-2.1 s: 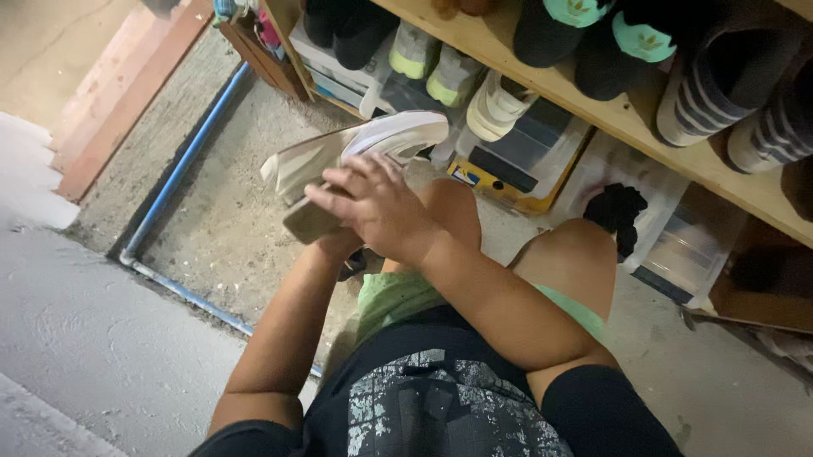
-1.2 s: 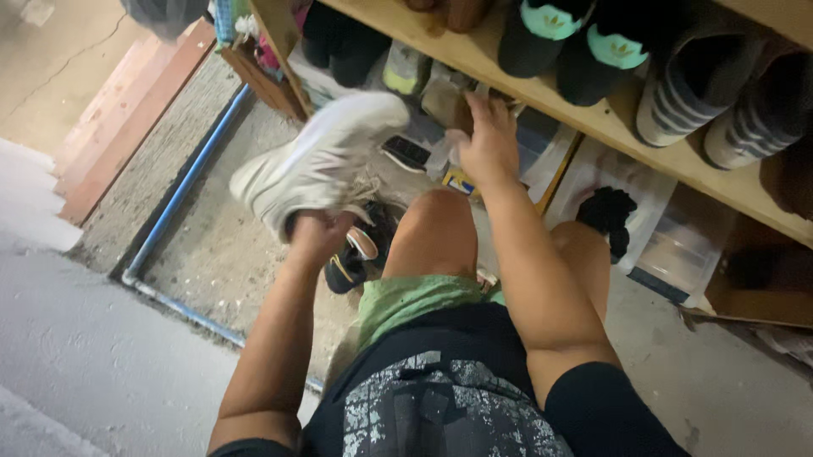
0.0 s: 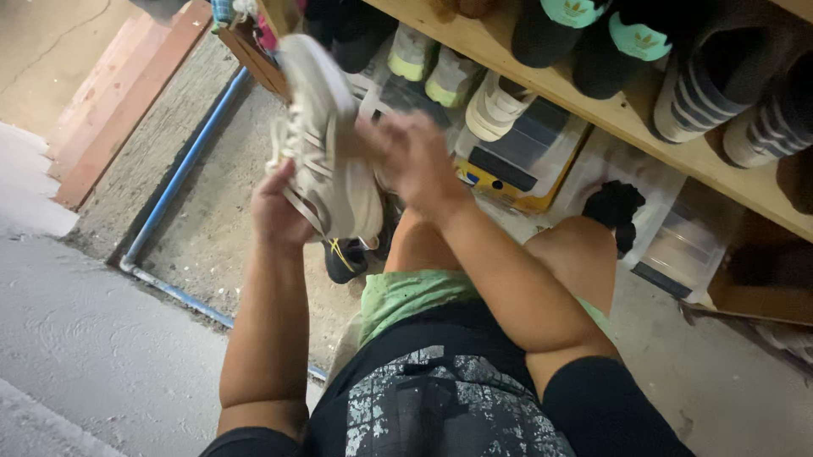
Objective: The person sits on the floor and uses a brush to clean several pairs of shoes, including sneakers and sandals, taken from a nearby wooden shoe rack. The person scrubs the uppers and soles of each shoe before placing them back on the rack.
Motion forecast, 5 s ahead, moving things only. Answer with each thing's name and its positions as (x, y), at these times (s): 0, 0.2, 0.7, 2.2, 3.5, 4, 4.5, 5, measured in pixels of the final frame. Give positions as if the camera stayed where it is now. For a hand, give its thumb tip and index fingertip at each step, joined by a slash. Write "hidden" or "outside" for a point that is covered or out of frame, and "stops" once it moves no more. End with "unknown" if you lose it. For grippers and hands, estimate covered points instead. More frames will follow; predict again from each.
wooden shoe brush with black bristles: (361, 142) (388, 206) (591, 184) (589, 200) (399, 188) (392, 190) (387, 190) (392, 185)
white New Balance sneaker: (325, 146) (318, 141) (499, 195) (556, 149) (559, 143) stops
clear-strap heeled sandal: (368, 241) (368, 241) hidden hidden (347, 203) (309, 199) (276, 245) (254, 228)
left hand: (289, 163)/(309, 141) (281, 151)/(304, 133) (445, 188)/(482, 184) (529, 174)/(554, 135) (372, 236)/(360, 245) (320, 241)/(323, 245) (293, 275)/(296, 274) (393, 194)/(377, 182)
right hand: (379, 159)/(353, 125) (416, 212)/(384, 184) (596, 204)/(612, 166) (604, 212)/(595, 187) (414, 189)/(398, 178) (407, 187)/(390, 177) (402, 186)/(385, 178) (405, 178)/(386, 179)

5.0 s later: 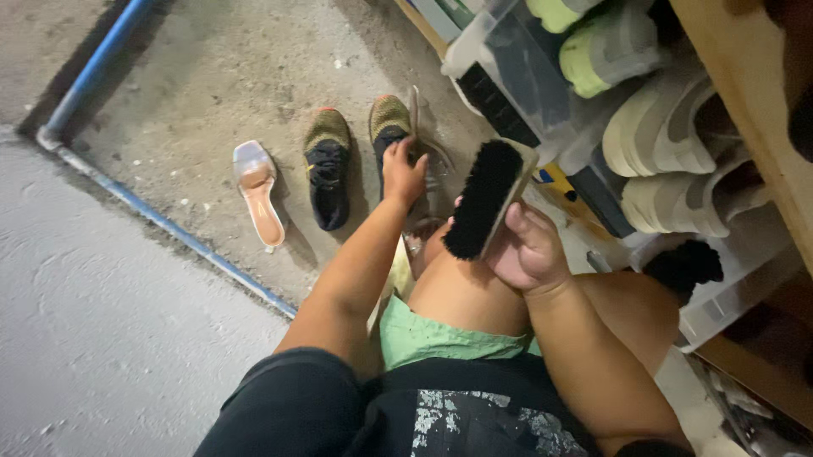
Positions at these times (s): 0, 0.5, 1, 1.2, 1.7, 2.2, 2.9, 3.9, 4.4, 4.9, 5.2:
wooden shoe brush with black bristles: (489, 201) (482, 193) (465, 181) (457, 183) (453, 181) (457, 183) (453, 173) (578, 204) (375, 335) (374, 322) (612, 186)
clear-strap heeled sandal: (424, 131) (428, 127) (397, 108) (311, 104) (279, 196) (277, 172) stops
black and yellow Asics sneaker: (328, 168) (328, 168) (328, 168) (328, 168) (328, 168) (328, 168) (330, 164) (277, 138) (375, 155) (381, 128) (365, 185)
left hand: (426, 156)/(411, 134) (447, 147)/(440, 120) (399, 126)/(394, 118) (310, 126)/(294, 124) (258, 157)/(249, 168) (320, 194)/(320, 191) (321, 183)/(326, 181) (341, 196)/(342, 175) (418, 223)/(417, 189) (404, 207)/(408, 186) (398, 234)/(402, 207)
right hand: (518, 205)/(479, 185) (510, 199)/(474, 183) (489, 189)/(468, 165) (483, 184)/(466, 160) (473, 187)/(462, 160) (479, 186)/(465, 164) (474, 178)/(460, 153) (552, 231)/(605, 184) (454, 288)/(442, 282) (434, 292)/(405, 284) (591, 207)/(645, 148)

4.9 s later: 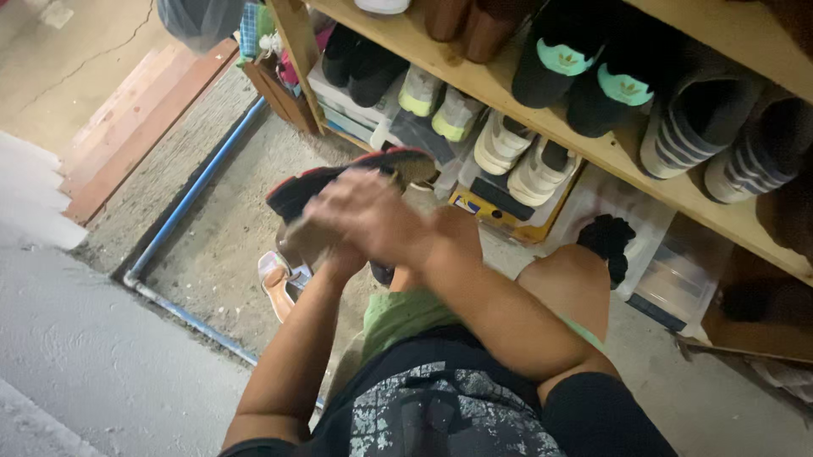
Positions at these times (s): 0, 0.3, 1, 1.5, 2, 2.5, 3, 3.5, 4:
wooden shoe brush with black bristles: (309, 237) (431, 146) (436, 164) (416, 153) (352, 228) (375, 252) (661, 272) (672, 286) (638, 248)
black and yellow Asics sneaker: (340, 182) (329, 209) (365, 174) (347, 169) (342, 208) (354, 198) (520, 236) (594, 232) (594, 234)
left hand: (372, 231)/(372, 217) (360, 239)/(361, 223) (332, 212)/(342, 203) (341, 206)/(344, 197) (301, 194)/(314, 214) (322, 181)/(335, 194) (511, 247)/(495, 233) (613, 231)/(597, 218) (622, 198)/(625, 182)
right hand: (344, 222)/(316, 208) (434, 164)/(425, 119) (445, 168)/(446, 152) (420, 163)/(430, 133) (382, 247)/(348, 211) (393, 262)/(373, 226) (661, 295)/(668, 261) (691, 300)/(669, 278) (661, 246)/(655, 235)

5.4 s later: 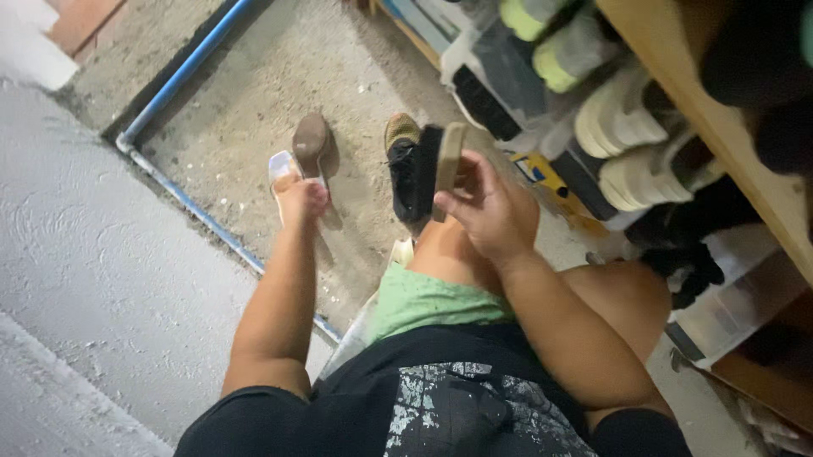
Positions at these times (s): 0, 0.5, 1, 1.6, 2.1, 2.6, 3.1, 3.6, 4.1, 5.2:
wooden shoe brush with black bristles: (440, 171) (470, 143) (464, 144) (471, 152) (538, 108) (460, 148) (511, 124) (553, 137) (561, 140) (385, 227)
black and yellow Asics sneaker: (405, 166) (407, 152) (398, 158) (368, 173) (416, 164) (419, 172) (444, 188) (476, 181) (484, 187) (400, 183)
left hand: (314, 177)/(320, 179) (414, 182)/(417, 186) (392, 173)/(398, 176) (336, 171)/(337, 163) (381, 147)/(369, 106) (355, 113)/(398, 115) (357, 126)/(407, 122) (363, 146)/(423, 144) (353, 155)/(415, 149) (448, 199)/(466, 164)
right hand: (438, 200)/(452, 159) (479, 158)/(474, 140) (478, 152)/(471, 136) (481, 161)/(475, 149) (520, 142)/(572, 86) (484, 164)/(488, 129) (539, 125)/(551, 128) (545, 142)/(591, 102) (543, 166)/(599, 120) (435, 221)/(394, 200)

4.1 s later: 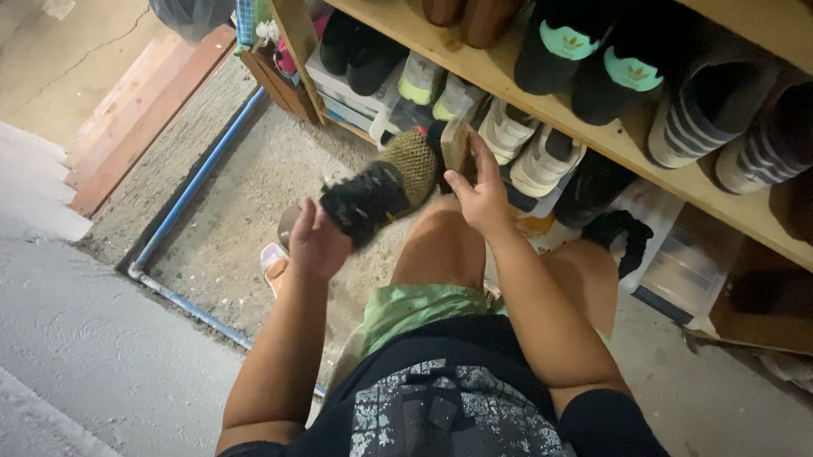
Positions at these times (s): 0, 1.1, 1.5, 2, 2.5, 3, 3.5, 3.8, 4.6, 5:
wooden shoe brush with black bristles: (452, 152) (337, 243) (374, 185) (435, 142) (410, 159) (437, 143) (349, 206) (411, 142) (390, 221) (607, 231)
black and yellow Asics sneaker: (385, 188) (333, 202) (333, 222) (345, 214) (327, 208) (340, 203) (327, 197) (351, 182) (338, 146) (453, 200)
left hand: (303, 198)/(350, 185) (390, 219)/(394, 188) (389, 221)/(392, 196) (391, 228)/(389, 195) (376, 224)/(375, 200) (380, 226)/(380, 219) (364, 219)/(369, 213) (309, 189)/(346, 174) (284, 155)/(325, 131) (444, 197)/(441, 189)
right hand: (449, 174)/(472, 132) (376, 231)/(336, 219) (384, 175)/(374, 170) (449, 158)/(434, 116) (404, 160)/(391, 150) (458, 165)/(444, 126) (371, 209)/(347, 191) (410, 173)/(423, 129) (409, 238)/(405, 206) (602, 249)/(625, 225)

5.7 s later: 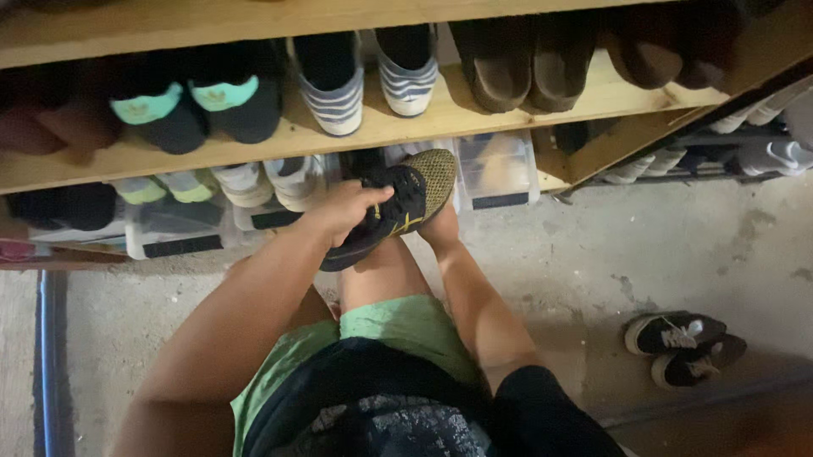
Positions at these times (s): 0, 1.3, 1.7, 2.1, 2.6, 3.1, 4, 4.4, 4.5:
wooden shoe brush with black bristles: hidden (530, 178) (469, 186) (208, 289) (162, 361) (178, 361) (175, 220) (257, 204) (287, 192)
clear-strap heeled sandal: (196, 371) (196, 371) (196, 371) (196, 371) (196, 371) (178, 361) (166, 320) (233, 261) (237, 243)
black and yellow Asics sneaker: (394, 206) (428, 174) (411, 160) stops
left hand: (388, 190)/(380, 197) (430, 128)/(418, 115) (376, 201)/(373, 184) (79, 369)/(71, 358) (210, 394)/(197, 395) (201, 382)/(202, 378) (58, 368)/(89, 365) (159, 279)/(172, 289) (160, 278)/(171, 282)
right hand: (405, 201)/(410, 177) (529, 176)/(534, 170) (479, 196)/(471, 173) (212, 290)/(201, 263) (152, 352)/(155, 346) (169, 356)/(176, 350) (204, 238)/(176, 193) (284, 231)/(266, 180) (307, 214)/(297, 162)

